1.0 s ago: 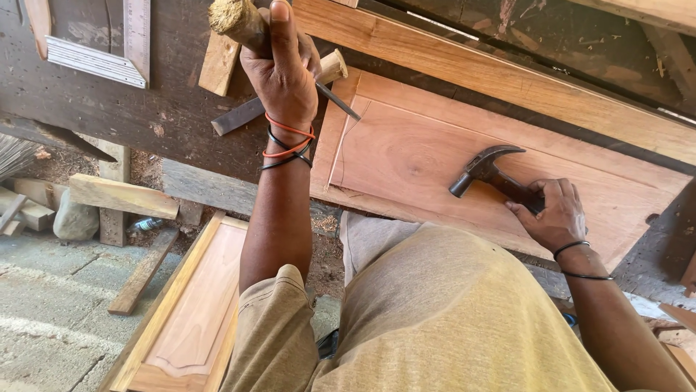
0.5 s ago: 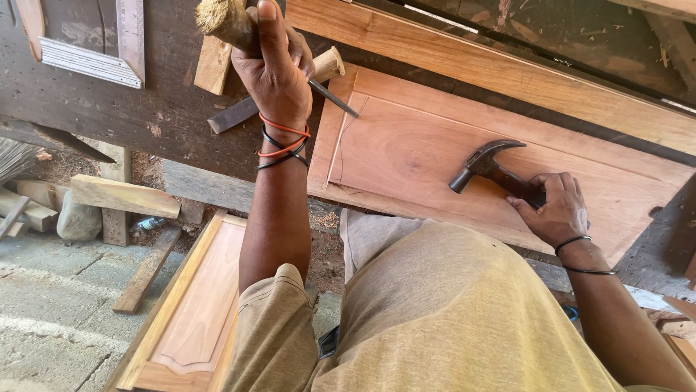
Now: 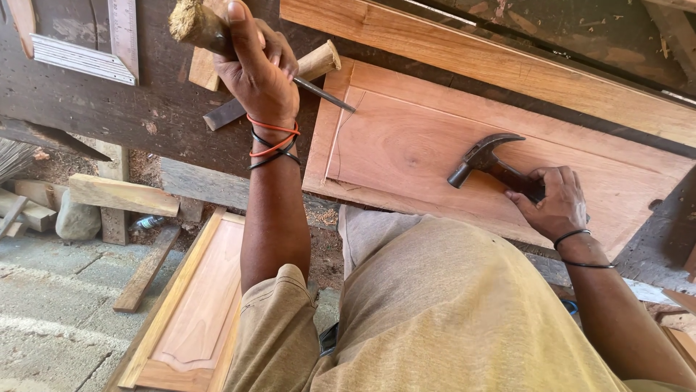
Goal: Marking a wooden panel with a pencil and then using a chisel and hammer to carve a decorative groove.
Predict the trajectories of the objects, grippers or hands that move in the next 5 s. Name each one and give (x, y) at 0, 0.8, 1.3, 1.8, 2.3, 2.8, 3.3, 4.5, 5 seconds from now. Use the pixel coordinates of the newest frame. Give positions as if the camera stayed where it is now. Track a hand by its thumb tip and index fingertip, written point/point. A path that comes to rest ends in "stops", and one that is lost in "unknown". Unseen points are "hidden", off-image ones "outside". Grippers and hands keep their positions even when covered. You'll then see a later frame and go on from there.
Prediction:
narrow chisel with frayed wooden handle: (266, 64) (262, 59) (249, 72) (248, 81) (263, 64) (287, 56) (306, 66) (291, 61) (253, 51)
claw hammer with dark wooden handle: (499, 170) (499, 168) (499, 167) (502, 165) (503, 166) (506, 154) outside (363, 29) outside
left hand: (235, 13)/(256, 54) (231, 9)/(253, 47) (203, 31)/(232, 61) (199, 44)/(228, 74) (233, 21)/(254, 52) (279, 8)/(291, 37) (315, 35)/(316, 34) (284, 32)/(298, 43) (223, 18)/(235, 8)
right hand: (510, 195)/(535, 177) (510, 193)/(535, 175) (509, 192)/(534, 174) (512, 191)/(536, 172) (511, 192)/(535, 173) (518, 182)/(536, 175) (431, 95)/(482, 20) (408, 104)/(457, 49) (428, 87)/(477, 27)

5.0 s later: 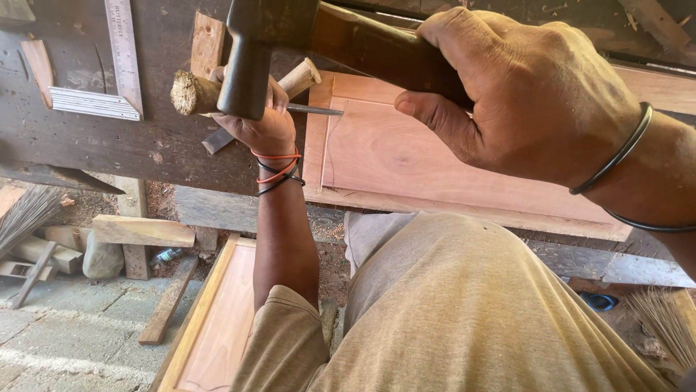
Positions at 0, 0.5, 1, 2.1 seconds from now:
claw hammer with dark wooden handle: (348, 39) (361, 44) (366, 46) (365, 51)
right hand: (402, 108)/(435, 49) (412, 111)/(445, 57) stops

